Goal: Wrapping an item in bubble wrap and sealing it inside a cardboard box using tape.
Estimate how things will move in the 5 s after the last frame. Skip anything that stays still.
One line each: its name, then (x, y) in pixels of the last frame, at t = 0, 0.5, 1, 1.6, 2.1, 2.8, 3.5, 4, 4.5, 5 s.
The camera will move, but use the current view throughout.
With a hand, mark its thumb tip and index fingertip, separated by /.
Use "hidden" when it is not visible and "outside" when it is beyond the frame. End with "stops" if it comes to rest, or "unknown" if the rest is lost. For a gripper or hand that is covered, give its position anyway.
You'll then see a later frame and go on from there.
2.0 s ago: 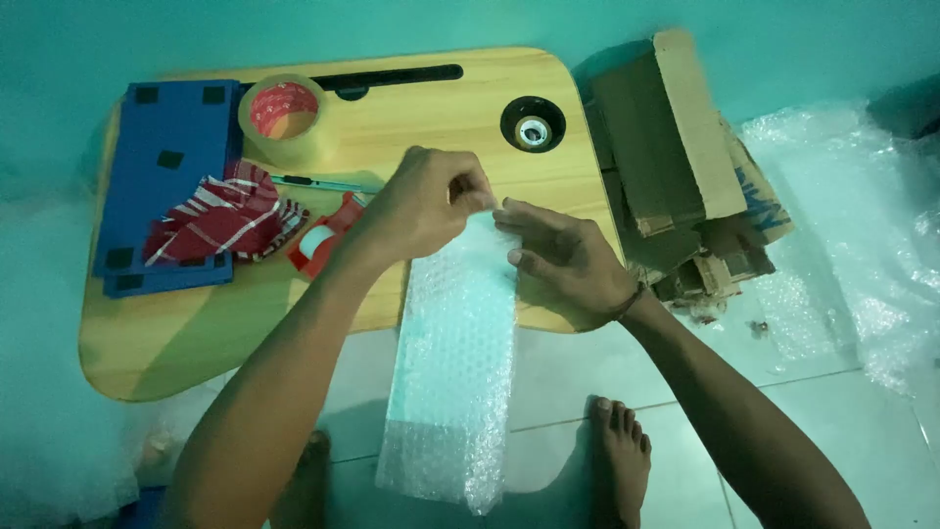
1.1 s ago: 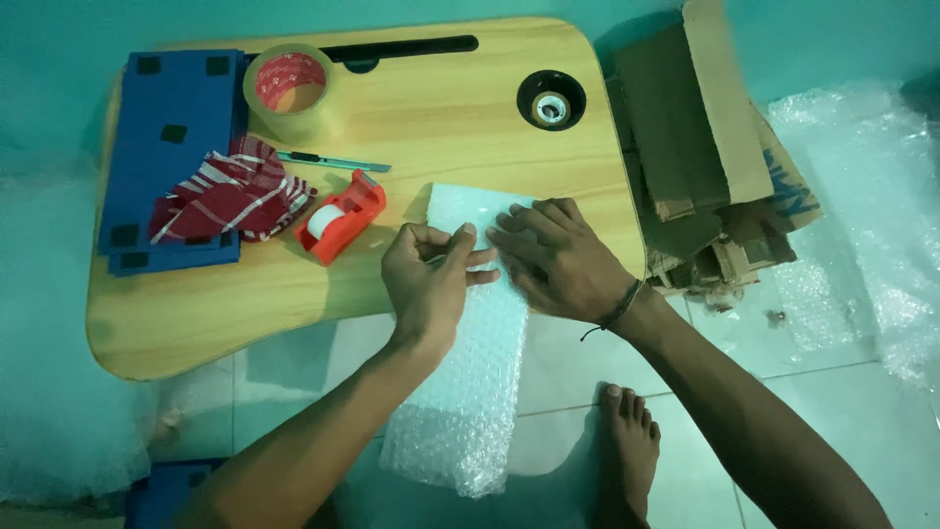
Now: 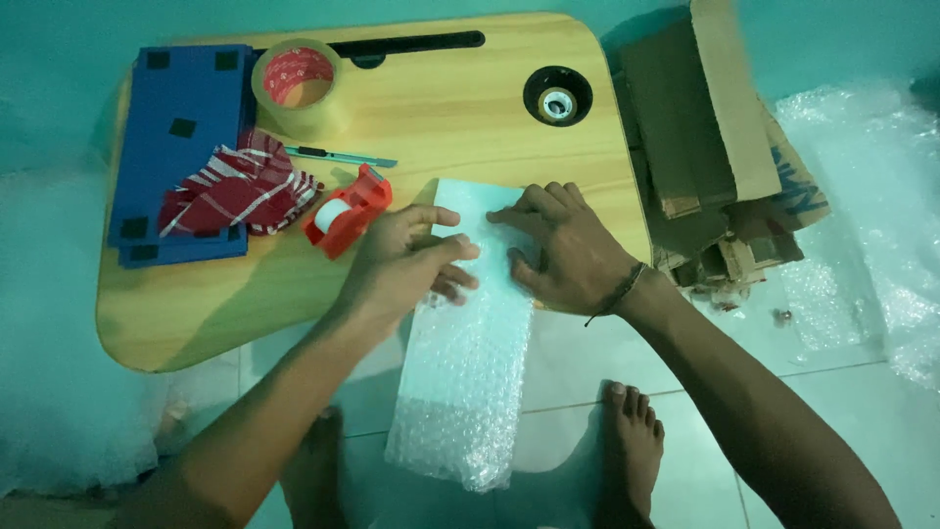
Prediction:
left hand: (467, 234)/(458, 220) (479, 232)/(483, 235) (472, 192)/(464, 195) (476, 230)/(474, 241) (460, 194)/(465, 197) (475, 228)/(475, 230) (474, 176)/(479, 181) (471, 236)/(477, 237) (463, 253)/(475, 250) (449, 239)/(457, 220)
right hand: (512, 255)/(495, 219) (511, 260)/(491, 212) (514, 257)/(498, 215) (512, 256)/(517, 198) (511, 254)/(499, 201) (509, 256)/(501, 214) (511, 260)/(518, 208) (508, 258)/(516, 207) (514, 267)/(495, 222) (496, 277)/(490, 218)

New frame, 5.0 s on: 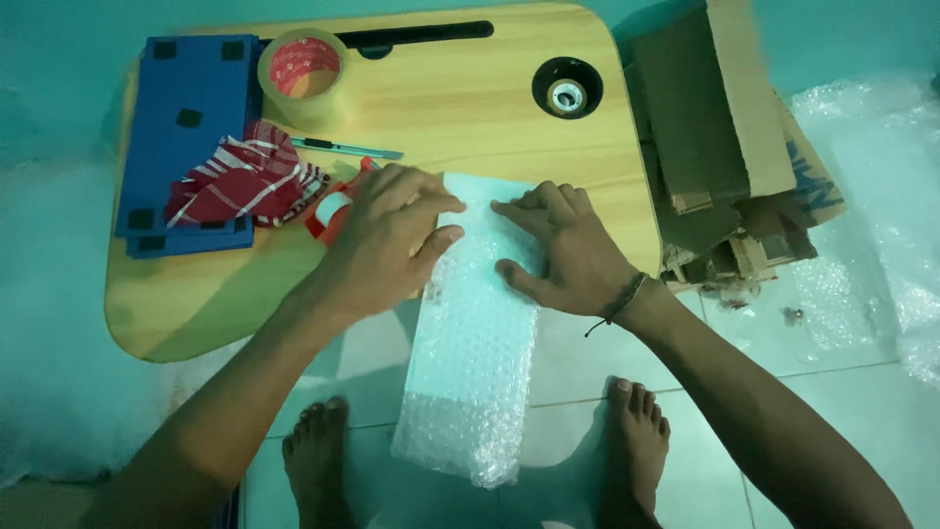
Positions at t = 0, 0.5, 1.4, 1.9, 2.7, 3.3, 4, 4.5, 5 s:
bubble-wrapped flat item: (473, 329) (469, 320) (494, 313) (507, 295) (500, 250) (500, 251) (477, 253) (469, 235) (460, 231)
left hand: (455, 231)/(463, 211) (426, 306)/(417, 269) (454, 337)/(433, 300) (482, 337)/(469, 276) (493, 309)/(470, 251) (481, 313)/(457, 255) (460, 327)/(464, 303) (486, 375)/(460, 303) (468, 340)/(456, 335)
right hand: (502, 269)/(497, 209) (501, 269)/(493, 200) (525, 378)/(545, 339) (558, 365)/(573, 313) (567, 324)/(564, 278) (602, 322)/(571, 304) (544, 317)/(526, 312) (513, 328)/(535, 308) (510, 330)/(532, 306)

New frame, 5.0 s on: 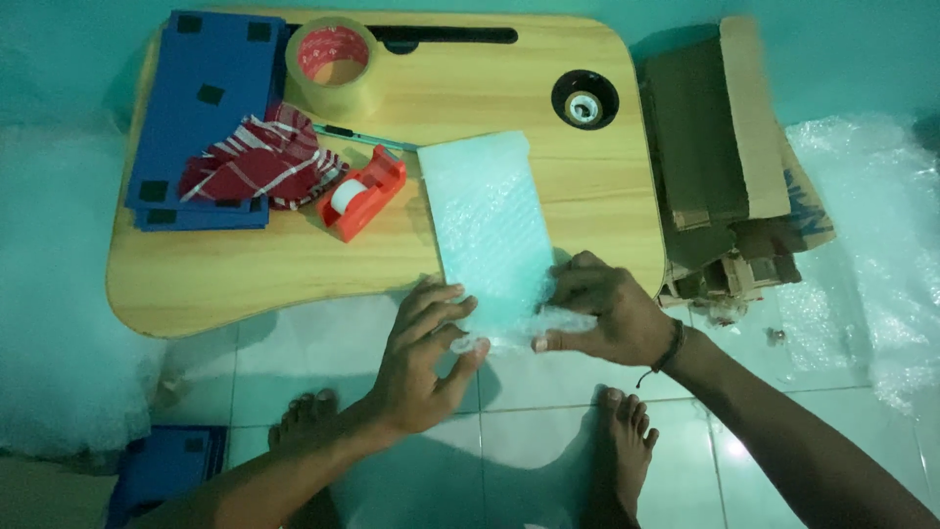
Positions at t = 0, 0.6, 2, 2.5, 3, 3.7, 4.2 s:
bubble-wrapped flat item: (491, 240) (495, 240) (503, 220) (501, 217) (504, 216) (502, 202) (502, 206)
red tape dispenser: (363, 193) (363, 193) (363, 193) (363, 193) (363, 193) (524, 257) (534, 255)
left hand: (491, 348)/(476, 342) (490, 326)/(464, 340) (470, 282)/(463, 278) (461, 276)/(454, 286) (370, 224)/(376, 194) (512, 297)/(507, 236) (523, 285)/(517, 240)
right hand: (532, 342)/(554, 320) (529, 317)/(546, 254) (515, 299)/(518, 298) (506, 309)/(481, 284) (507, 306)/(481, 282) (500, 307)/(487, 279) (528, 325)/(516, 310)

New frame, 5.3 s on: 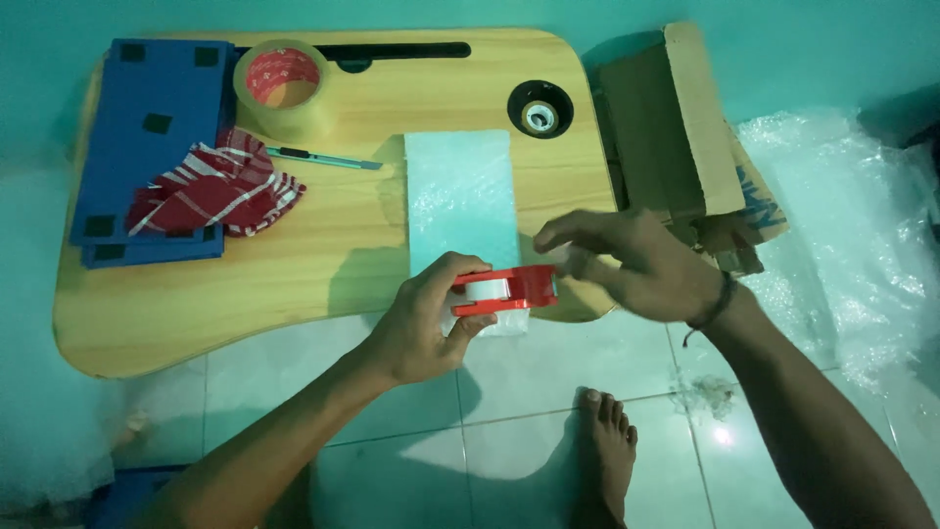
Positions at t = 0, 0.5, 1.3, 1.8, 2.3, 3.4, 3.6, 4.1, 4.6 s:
red tape dispenser: (502, 289) (496, 292) (501, 290) (503, 292) (501, 292) (401, 180) (333, 197) (298, 237) (298, 237)
left hand: (495, 315)/(491, 273) (496, 317)/(491, 276) (488, 313)/(484, 266) (488, 314)/(484, 265) (491, 317)/(489, 267) (404, 209)/(375, 160) (343, 227)/(311, 178) (444, 280)/(457, 237) (503, 260)/(513, 232)
right hand: (578, 253)/(543, 246) (538, 281)/(545, 287) (562, 290)/(575, 306) (558, 289)/(566, 302) (564, 280)/(572, 291) (510, 325)/(538, 261) (508, 326)/(532, 259) (507, 329)/(517, 260) (508, 327)/(509, 257)

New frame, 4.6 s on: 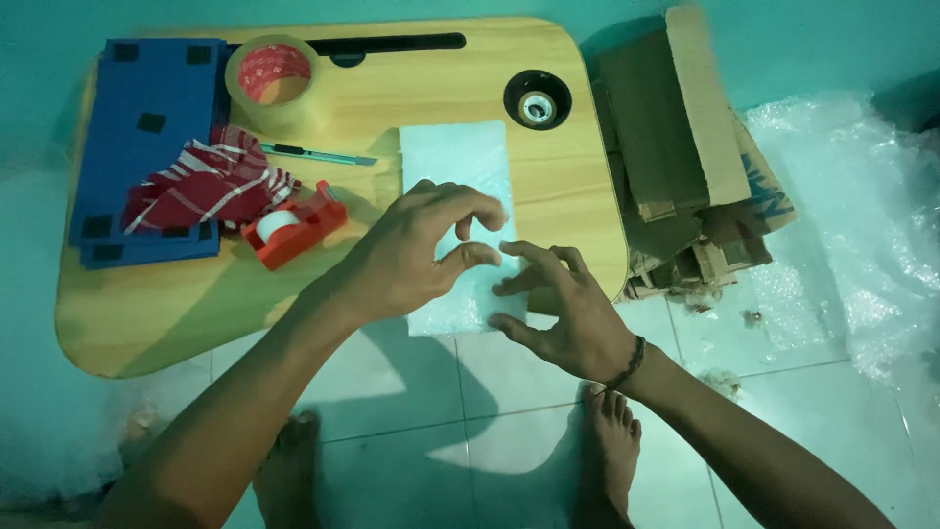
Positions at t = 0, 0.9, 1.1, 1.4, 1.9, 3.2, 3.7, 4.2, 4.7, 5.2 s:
bubble-wrapped flat item: (460, 228) (465, 239) (460, 220) (458, 224) (458, 224) (457, 227) (448, 224) (442, 221) (432, 216) (385, 219)
red tape dispenser: (295, 226) (295, 226) (295, 226) (295, 226) (295, 226) (295, 226) (295, 226) (295, 226) (291, 212) (351, 228)
left hand: (496, 250)/(506, 221) (479, 221)/(464, 217) (474, 273)/(470, 264) (464, 280)/(469, 280) (459, 284)/(463, 280) (454, 269)/(437, 256) (412, 289)/(396, 294) (429, 332)/(426, 288) (306, 251)/(265, 184) (331, 253)/(339, 201)
right hand: (504, 318)/(503, 247) (500, 335)/(511, 209) (496, 320)/(483, 250) (479, 297)/(487, 248) (493, 284)/(490, 251) (503, 268)/(513, 241) (511, 300)/(537, 271) (486, 310)/(488, 280) (397, 314)/(430, 210) (414, 238)/(412, 185)

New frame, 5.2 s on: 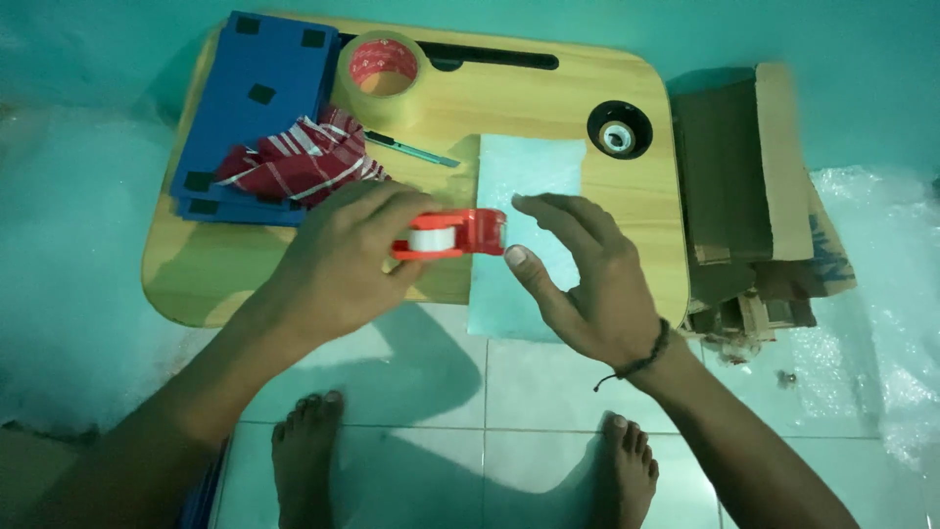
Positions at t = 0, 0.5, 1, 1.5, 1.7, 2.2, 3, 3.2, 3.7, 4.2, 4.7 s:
bubble-wrapped flat item: (529, 238) (529, 238) (529, 238) (529, 238) (529, 238) (529, 238) (529, 238) (529, 238) (529, 238) (501, 238) (509, 261)
red tape dispenser: (448, 235) (486, 249) (486, 245) (489, 247) (498, 248) (471, 224) (341, 237) stops
left hand: (417, 255)/(438, 207) (437, 251)/(473, 222) (434, 248)/(474, 204) (428, 253)/(476, 206) (448, 260)/(485, 206) (451, 255)/(464, 193) (479, 270)/(519, 244) (505, 281)/(530, 287) (451, 178)/(483, 203) (400, 186)/(404, 189) (480, 275)/(478, 274)
right hand: (510, 254)/(513, 203) (506, 283)/(522, 271) (562, 291)/(564, 292) (551, 292)/(568, 300) (564, 293)/(565, 291) (636, 248)/(627, 270) (574, 278)/(541, 284) (586, 266)/(575, 311) (607, 171)/(548, 183) (455, 336)/(486, 230) (542, 382)/(500, 274)

